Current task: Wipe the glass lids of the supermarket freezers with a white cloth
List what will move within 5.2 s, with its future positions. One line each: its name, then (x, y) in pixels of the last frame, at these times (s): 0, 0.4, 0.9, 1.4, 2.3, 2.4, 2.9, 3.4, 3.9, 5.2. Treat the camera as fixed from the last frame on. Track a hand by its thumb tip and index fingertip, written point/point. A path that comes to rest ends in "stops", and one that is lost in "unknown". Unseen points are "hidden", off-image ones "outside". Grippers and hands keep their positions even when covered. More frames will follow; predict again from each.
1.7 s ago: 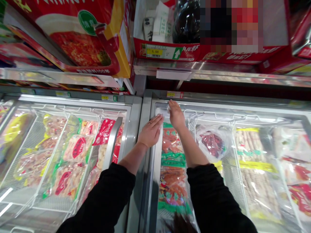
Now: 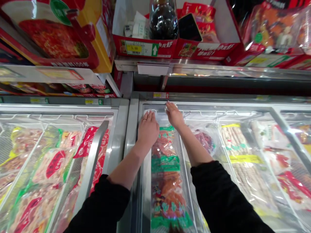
small white cloth: (167, 108) (175, 114) hidden hidden (163, 143) (164, 142) (170, 140) (167, 152) (168, 164) hidden
left hand: (155, 122)/(157, 111) (154, 122)/(158, 110) (152, 124)/(152, 113) (151, 132)/(153, 119) (157, 135)/(158, 124) (157, 135)/(157, 123) (157, 135)/(161, 123) (160, 154)/(162, 139) (156, 167)/(160, 150) (155, 218)/(160, 193)
right hand: (169, 111)/(165, 103) (176, 118)/(170, 109) (172, 130)/(163, 122) (171, 140)/(161, 133) (164, 144)/(155, 134) (168, 155)/(158, 145) (172, 143)/(164, 133) (170, 153)/(162, 143) (171, 168)/(163, 155) (186, 222)/(171, 214)

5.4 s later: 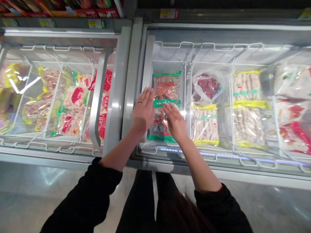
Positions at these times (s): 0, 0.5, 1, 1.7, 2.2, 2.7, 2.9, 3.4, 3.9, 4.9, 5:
left hand: (149, 106)/(154, 91) (149, 120)/(153, 104) (148, 138)/(151, 121) (148, 142)/(150, 127) (160, 148)/(164, 135) (164, 148)/(166, 136) (164, 148)/(166, 134) (162, 144)/(162, 132) stops
right hand: (169, 118)/(160, 106) (171, 134)/(160, 124) (171, 145)/(159, 135) (168, 154)/(155, 146) (174, 154)/(163, 144) (183, 152)/(173, 139) (181, 158)/(168, 148) (179, 149)/(169, 137) (181, 141)/(172, 129) (187, 133)/(179, 119) (181, 130)/(172, 118)

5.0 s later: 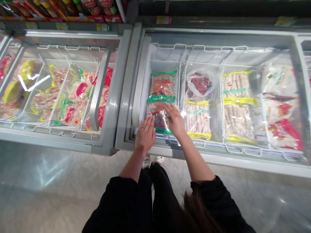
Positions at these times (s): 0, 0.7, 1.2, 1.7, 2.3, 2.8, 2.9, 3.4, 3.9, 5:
small white cloth: (169, 116) (166, 114) (167, 109) (176, 102) (174, 98) (179, 91) (174, 92) (178, 84) (179, 81) (182, 73)
left hand: (153, 129)/(155, 116) (159, 113)/(162, 101) (160, 105)/(164, 93) (161, 105)/(164, 94) (160, 105)/(164, 93) (166, 85)/(170, 73) (165, 83)/(168, 71) (165, 86)/(170, 73) (165, 86)/(169, 73) (165, 86)/(168, 75)
right hand: (171, 117)/(163, 105) (171, 119)/(162, 107) (172, 113)/(164, 101) (179, 105)/(172, 92) (177, 101)/(170, 88) (181, 94)/(175, 81) (177, 97)/(170, 83) (179, 88)/(174, 76) (181, 84)/(176, 73) (184, 76)/(177, 65)

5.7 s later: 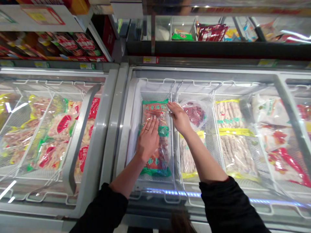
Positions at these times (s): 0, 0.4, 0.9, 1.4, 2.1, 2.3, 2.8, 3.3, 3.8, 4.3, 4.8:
small white cloth: (171, 113) (177, 121) (178, 119) (174, 113) (176, 91) (172, 93) (169, 88) (170, 82) (174, 78) (179, 81) (184, 94)
left hand: (156, 133)/(159, 120) (156, 133)/(160, 119) (154, 131)/(159, 115) (160, 103)/(164, 91) (159, 104)/(163, 92) (159, 104)/(164, 92) (159, 104)/(163, 92) (160, 104)/(164, 93) (160, 104)/(164, 92) (160, 104)/(165, 91) (161, 103)/(162, 94)
right hand: (173, 114)/(164, 104) (179, 124)/(170, 113) (181, 121)/(171, 111) (177, 115)/(167, 106) (178, 93)/(169, 84) (174, 94)/(164, 86) (170, 90)/(162, 83) (173, 85)/(164, 77) (175, 80)/(168, 73) (179, 82)/(173, 75) (184, 96)/(177, 89)

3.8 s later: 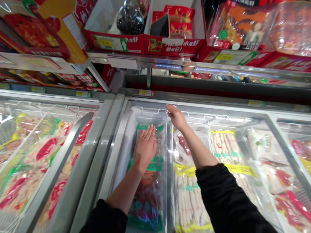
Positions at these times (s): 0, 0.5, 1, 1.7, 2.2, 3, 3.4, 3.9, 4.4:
small white cloth: (168, 111) (174, 115) (178, 131) (175, 153) (170, 170) (155, 206) (157, 222) outside outside
left hand: (153, 140)/(157, 127) (153, 140)/(158, 127) (154, 139)/(156, 129) (154, 139)/(155, 129) (156, 139)/(158, 128) (145, 200)/(154, 184) (144, 205)/(153, 187) (143, 204)/(153, 188) outside/(149, 221)
right hand: (169, 113)/(162, 106) (173, 116)/(167, 109) (178, 132)/(171, 124) (176, 154)/(168, 141) (174, 174)/(165, 159) (161, 212)/(149, 195) outside/(153, 214) outside/(148, 216) outside

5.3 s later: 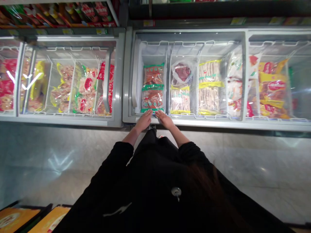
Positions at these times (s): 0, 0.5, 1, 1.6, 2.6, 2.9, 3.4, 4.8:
small white cloth: hidden hidden hidden hidden (174, 106) (172, 110) (168, 104) (171, 92)
left hand: (150, 119)/(153, 112) (155, 119)/(161, 113) (159, 119)/(164, 112) (159, 117)/(162, 109) (162, 113)/(164, 105) (161, 111)/(166, 101) (162, 107)/(164, 99) (166, 99)/(166, 90)
right hand: (162, 119)/(156, 115) (170, 120)/(162, 115) (173, 119)/(165, 113) (172, 119)/(164, 111) (175, 109)/(170, 99) (177, 114)/(168, 107) (171, 107)/(164, 98) (172, 96)/(168, 83)

